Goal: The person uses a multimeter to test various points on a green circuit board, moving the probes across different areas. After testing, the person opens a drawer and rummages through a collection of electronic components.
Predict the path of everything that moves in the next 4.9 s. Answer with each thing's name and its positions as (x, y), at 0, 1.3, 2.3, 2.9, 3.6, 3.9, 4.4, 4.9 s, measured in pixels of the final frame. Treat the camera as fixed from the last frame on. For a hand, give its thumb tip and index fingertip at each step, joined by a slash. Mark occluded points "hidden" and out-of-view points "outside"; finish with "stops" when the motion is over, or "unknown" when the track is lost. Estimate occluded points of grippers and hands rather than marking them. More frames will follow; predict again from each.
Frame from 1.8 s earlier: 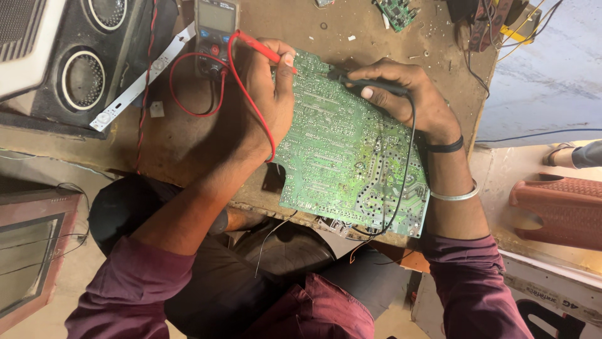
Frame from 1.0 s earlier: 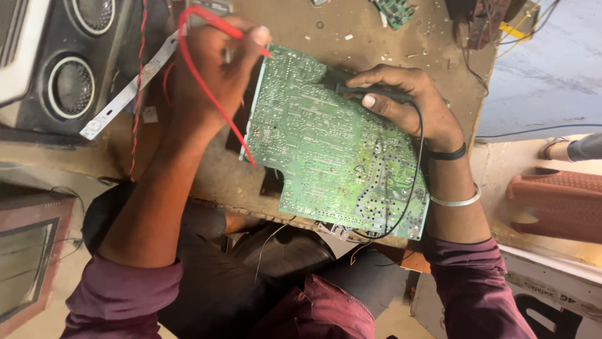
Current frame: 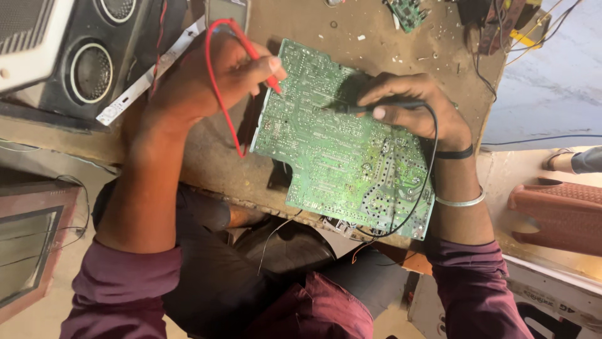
red multimeter probe: (258, 60) (282, 64) (283, 60) (285, 64) (285, 66) (287, 66) (285, 65) (319, 99)
black multimeter probe: (380, 105) (383, 101) (381, 95) (385, 99) (385, 103) (389, 97) (436, 82) (415, 88)
left hand: (283, 67)/(285, 81) (306, 75)/(309, 82) (303, 70)/(309, 77) (307, 70)/(312, 80) (307, 72)/(311, 80) (309, 72)/(310, 81) (319, 90)/(319, 81) (344, 117)/(346, 105)
right hand: (376, 117)/(364, 106) (378, 113)/(368, 103) (376, 106)/(366, 94) (378, 109)/(366, 99) (380, 112)/(368, 106) (384, 105)/(371, 96) (416, 75)/(406, 75) (411, 87)/(389, 86)

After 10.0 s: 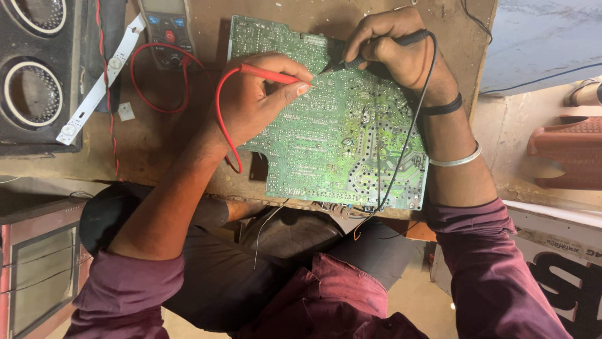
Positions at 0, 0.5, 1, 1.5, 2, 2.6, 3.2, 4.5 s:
red multimeter probe: (275, 75) (277, 78) (275, 76) (273, 74) (272, 75) (272, 74) (282, 84) (262, 70)
left hand: (306, 89)/(307, 80) (308, 89)/(307, 81) (307, 88)/(306, 80) (305, 85)/(306, 77) (304, 86)/(302, 79) (306, 84)/(305, 76) (316, 99)/(313, 94) (296, 85)/(295, 88)
right hand: (372, 51)/(352, 55) (372, 51)/(351, 55) (361, 53)/(350, 54) (344, 60)/(348, 54) (342, 61)/(340, 53) (344, 58)/(341, 52) (346, 54)/(339, 49) (347, 60)/(338, 54)

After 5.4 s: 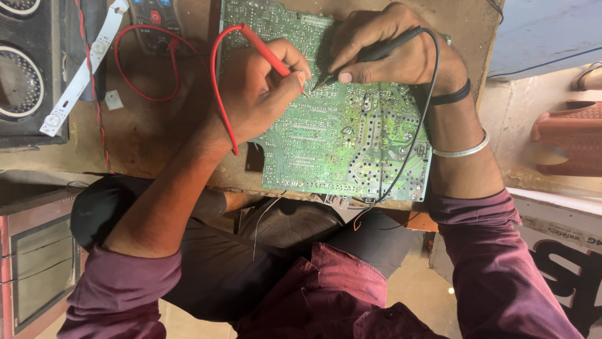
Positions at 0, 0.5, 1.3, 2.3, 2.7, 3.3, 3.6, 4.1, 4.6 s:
black multimeter probe: (373, 56) (370, 53) (370, 56) (373, 55) (374, 55) (376, 54) (377, 54) (388, 54) (383, 55)

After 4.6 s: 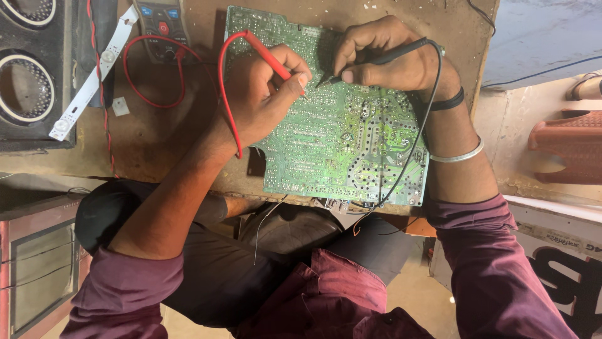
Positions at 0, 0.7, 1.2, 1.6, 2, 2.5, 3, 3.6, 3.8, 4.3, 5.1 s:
red multimeter probe: (276, 64) (270, 57) (276, 65) (285, 82) (291, 90) (290, 87) (289, 86) (288, 83) (288, 84) (289, 82) (273, 66)
left hand: (306, 77)/(304, 81) (307, 72)/(303, 77) (314, 83)/(309, 81) (319, 106)/(319, 94) (321, 117)/(319, 105) (321, 115)/(320, 103) (319, 112)/(319, 103) (318, 105)/(316, 101) (317, 104)/(316, 99) (317, 103)/(314, 100) (308, 79)/(301, 82)
right hand: (347, 81)/(342, 73) (346, 82)/(340, 73) (345, 81)/(339, 73) (349, 80)/(342, 72) (358, 94)/(350, 90) (355, 97)/(349, 94) (357, 93)/(350, 91) (356, 84)/(350, 83) (356, 79)/(348, 78) stops

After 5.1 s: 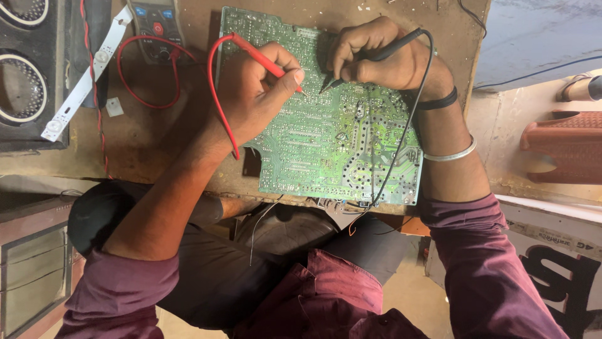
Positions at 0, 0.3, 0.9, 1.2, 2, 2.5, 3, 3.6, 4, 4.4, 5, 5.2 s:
red multimeter probe: (267, 63) (267, 64) (263, 62) (261, 63) (263, 67) (268, 72) (270, 77) (275, 81) stops
black multimeter probe: (376, 57) (376, 57) (373, 57) (373, 58) (371, 61) (369, 64) (367, 68) (367, 69) (367, 71) (366, 72) (368, 65) (367, 65)
left hand: (303, 76)/(296, 79) (303, 75)/(298, 79) (299, 72)/(294, 80) (297, 72)/(295, 73) (300, 75)/(297, 75) (304, 82)/(299, 84) (305, 87)/(300, 89) (307, 90)/(303, 91) (308, 93)/(304, 93) (307, 93)/(303, 93) (300, 86)/(299, 75) (302, 88)/(301, 81)
right hand: (349, 79)/(340, 76) (349, 80)/(339, 77) (347, 78)/(338, 77) (346, 78)/(337, 77) (347, 80)/(337, 79) (342, 81)/(333, 77) (339, 84)/(334, 81) (340, 86)/(333, 82) (341, 87)/(334, 84) (340, 88)/(333, 85) (341, 77)/(334, 75) (341, 76)/(332, 75)

